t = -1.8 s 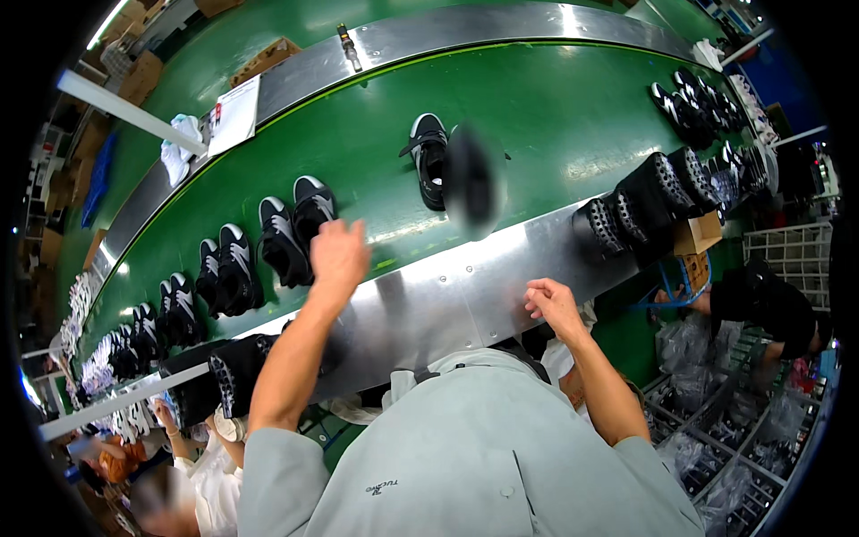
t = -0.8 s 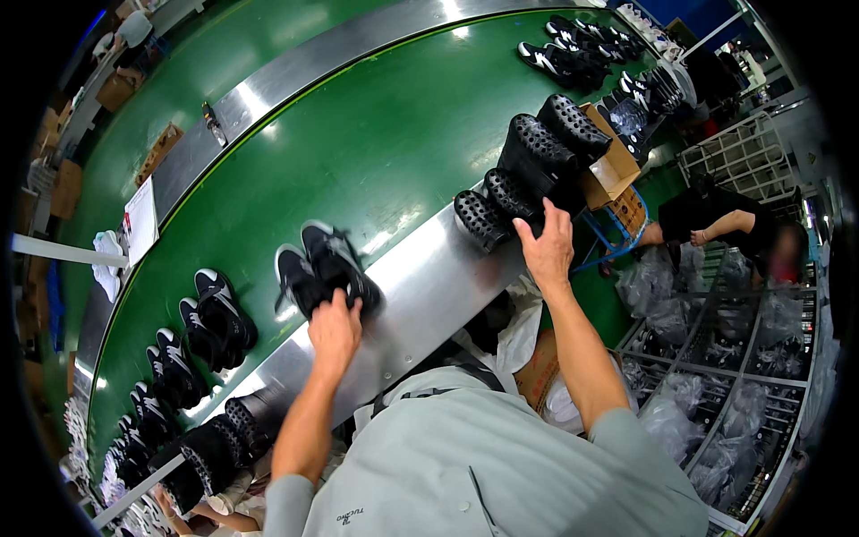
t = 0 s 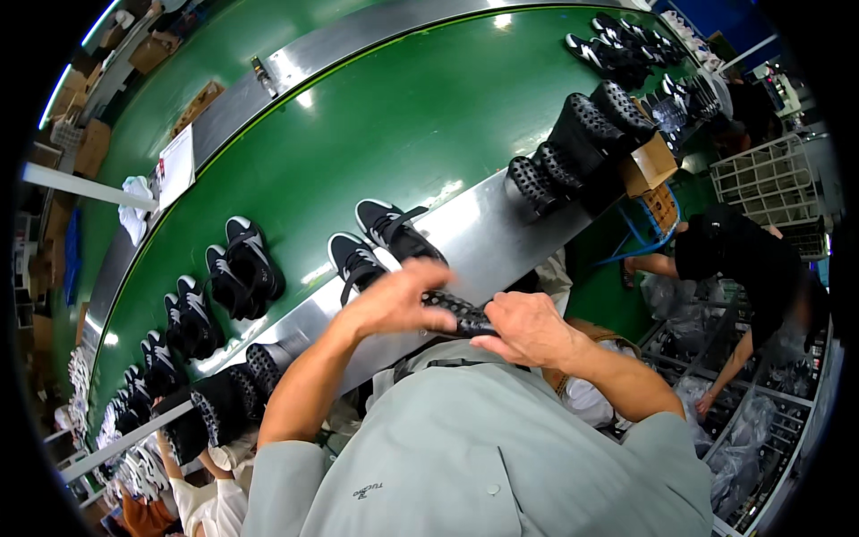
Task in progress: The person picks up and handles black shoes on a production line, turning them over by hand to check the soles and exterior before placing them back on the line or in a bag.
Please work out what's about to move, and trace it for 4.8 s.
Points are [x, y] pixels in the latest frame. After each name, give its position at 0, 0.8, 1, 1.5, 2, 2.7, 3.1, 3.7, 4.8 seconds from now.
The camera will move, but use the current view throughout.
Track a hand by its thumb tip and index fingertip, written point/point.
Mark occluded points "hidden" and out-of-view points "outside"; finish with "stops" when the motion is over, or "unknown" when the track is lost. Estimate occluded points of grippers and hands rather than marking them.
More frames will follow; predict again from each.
black and grey strap sneaker: [399, 238] [410, 245] [412, 227] [423, 234] [415, 227] [410, 258] [409, 250] stops
black perforated shoe insert: [456, 313] [438, 272] [434, 237] hidden hidden hidden hidden hidden hidden
black perforated shoe insert: hidden hidden hidden [245, 390] [245, 390] [245, 390] [235, 393] [364, 326] hidden
left hand: [443, 314]/[442, 271] [414, 249]/[408, 245] [420, 246]/[412, 242] [424, 246]/[407, 203] [412, 258]/[392, 235] [278, 385]/[266, 389] [264, 405]/[244, 412] [356, 289]/[350, 276] [370, 276]/[370, 268]
right hand: [480, 341]/[496, 316] [450, 285]/[478, 279] [429, 266]/[445, 257] [445, 262]/[455, 234] [430, 246]/[442, 232] [440, 287]/[466, 278] [381, 310]/[392, 294] [378, 333]/[401, 301] [393, 293]/[387, 279]

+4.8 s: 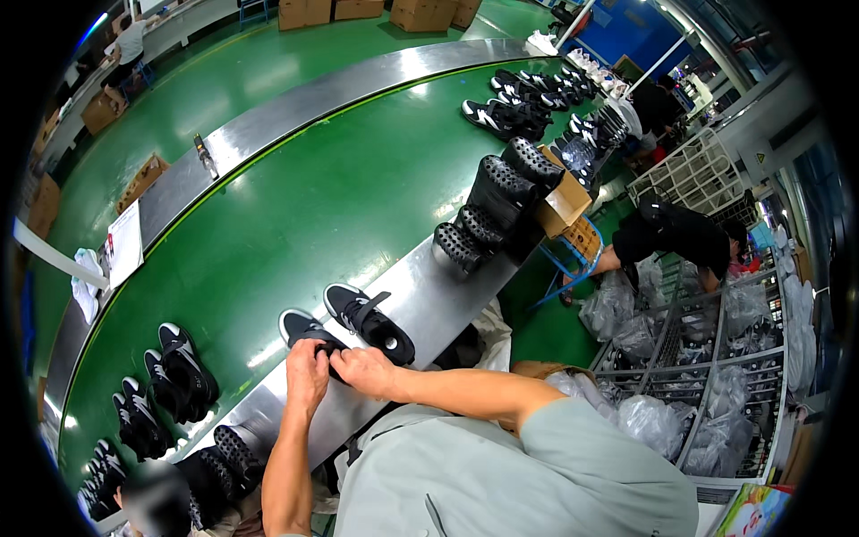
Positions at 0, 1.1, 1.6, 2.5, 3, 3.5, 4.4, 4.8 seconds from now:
black and grey strap sneaker: [309, 336] [307, 347] [310, 349] [309, 350] [334, 397] [346, 408] [314, 380] [301, 378]
left hand: [319, 353]/[318, 346] [320, 378]/[312, 380] [331, 383]/[327, 389] [318, 397]/[295, 377] [309, 415]/[305, 373] [308, 420]/[321, 378] [308, 415]/[290, 393] [310, 403]/[299, 399]
right hand: [342, 367]/[335, 355] [328, 380]/[344, 387] [337, 381]/[349, 379] [333, 397]/[344, 384] [340, 386]/[345, 380] [341, 394]/[349, 390] [329, 380]/[333, 372] [324, 393]/[318, 383]

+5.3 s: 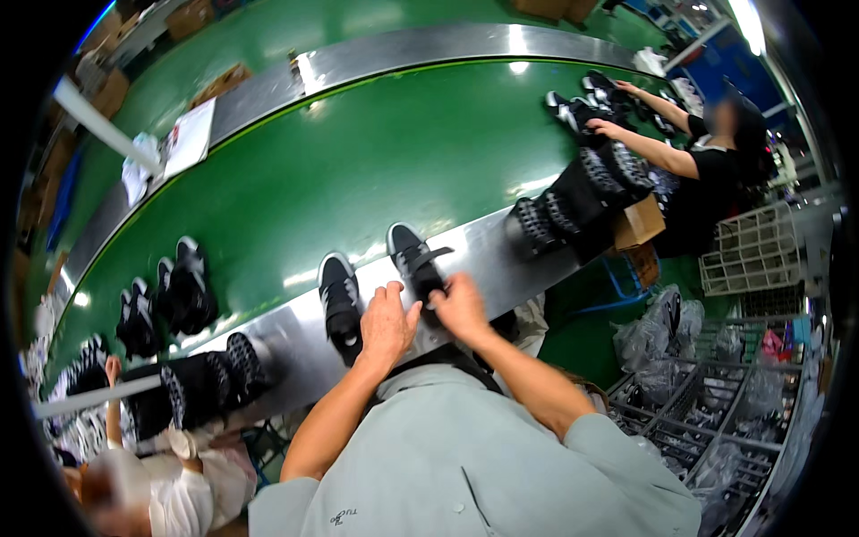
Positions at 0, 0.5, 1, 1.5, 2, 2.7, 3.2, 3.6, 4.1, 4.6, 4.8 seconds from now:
black and grey strap sneaker: [341, 302] [341, 302] [341, 302] [341, 302] [341, 302] [341, 302] [341, 302] [341, 302] [342, 302] [329, 283] [271, 247]
black and grey strap sneaker: [419, 268] [413, 277] [413, 273] [410, 280] [411, 280] [406, 279] [405, 283] [400, 283] [391, 289] [369, 279] [309, 246]
left hand: [408, 305]/[394, 293] [393, 300]/[389, 299] [406, 301]/[393, 308] [397, 291]/[386, 304] [391, 290]/[388, 307] [397, 293]/[390, 304] [388, 304]/[384, 299] [396, 304]/[394, 297] [366, 360]/[368, 341] [374, 335]/[363, 321] [319, 289]/[306, 277]
right hand: [435, 294]/[450, 283] [417, 302]/[425, 303] [400, 306]/[411, 311] [423, 291]/[423, 297] [418, 281]/[421, 288] [411, 298]/[415, 306] [414, 304]/[425, 296] [417, 302]/[427, 301] [410, 312]/[419, 309] [409, 310]/[414, 302] [441, 318]/[442, 316]

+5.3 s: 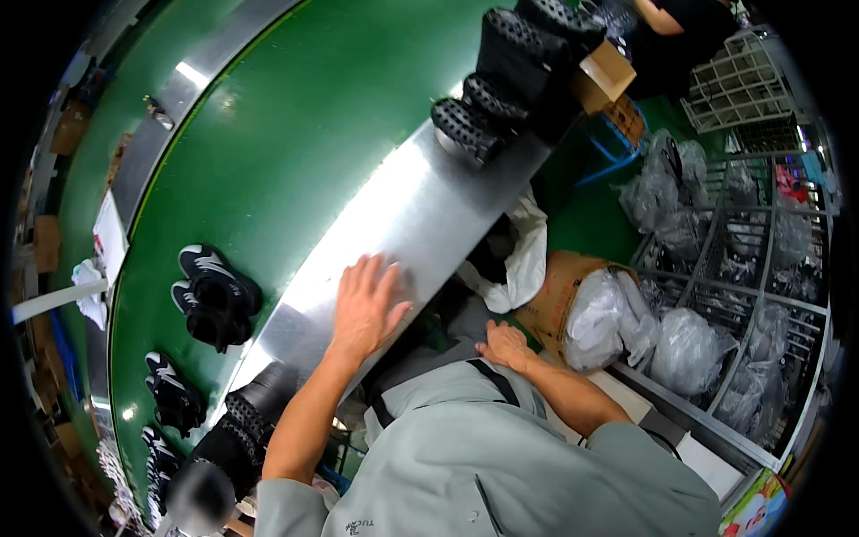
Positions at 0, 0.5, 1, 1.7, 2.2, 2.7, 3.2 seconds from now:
left hand: [398, 304]/[390, 266] [436, 296]/[439, 254] [416, 296]/[415, 248] [408, 313]/[406, 262] [430, 296]/[428, 253] [419, 303]/[415, 259] [410, 301]/[406, 254]
right hand: [477, 346]/[492, 330] [496, 303]/[500, 311] [489, 278]/[487, 273] [442, 217]/[462, 216] [447, 209]/[454, 207] [437, 210]/[446, 200] [447, 219]/[450, 211]

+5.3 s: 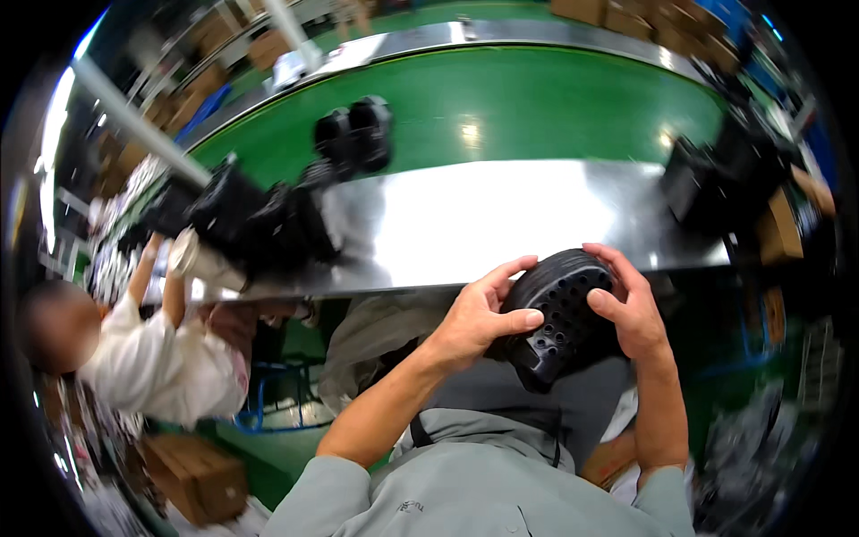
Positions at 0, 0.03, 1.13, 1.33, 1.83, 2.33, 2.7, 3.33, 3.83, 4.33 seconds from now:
stack of black perforated shoe inserts: [557, 315] [547, 314] [291, 223] [295, 225] [268, 222] hidden hidden hidden hidden hidden
white woven sack: [603, 345] [603, 345] [603, 345] [603, 345] [603, 345] [603, 345] [601, 350] [593, 345] [580, 355] [589, 353]
left hand: [537, 318]/[530, 266] [525, 313]/[518, 263] [323, 258]/[280, 259] [323, 260]/[281, 262] [304, 272]/[279, 272] [616, 319]/[622, 315] [628, 295]/[635, 294] [627, 318]/[617, 296] [625, 314]/[618, 298] [625, 316]/[618, 302]
right hand: [585, 293]/[583, 249] [575, 286]/[568, 245] [261, 172]/[282, 169] [253, 159]/[276, 155] [305, 250]/[310, 227] [596, 382]/[594, 381] [586, 393]/[586, 391] [637, 345]/[635, 344] [600, 366]/[610, 360] [628, 379]/[630, 378]

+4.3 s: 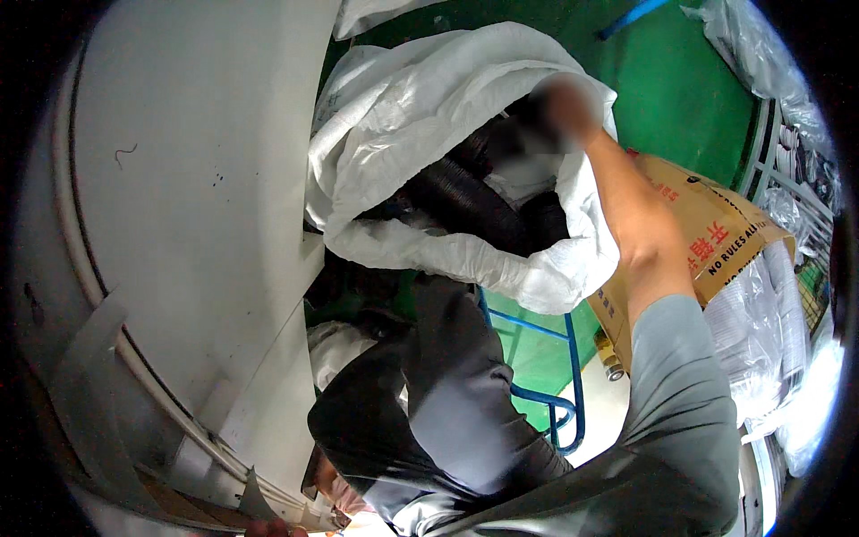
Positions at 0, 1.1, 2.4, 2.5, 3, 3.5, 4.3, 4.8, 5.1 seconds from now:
black perforated shoe insert: hidden hidden [549, 173] [541, 180] outside outside hidden hidden hidden
black perforated shoe insert: hidden hidden [574, 192] [567, 221] outside outside hidden hidden outside
white woven sack: [463, 168] [466, 162] [490, 175] stops
right hand: [545, 102]/[545, 96] [541, 144]/[544, 134] [550, 153]/[544, 158] [543, 178]/[530, 184] outside outside unknown

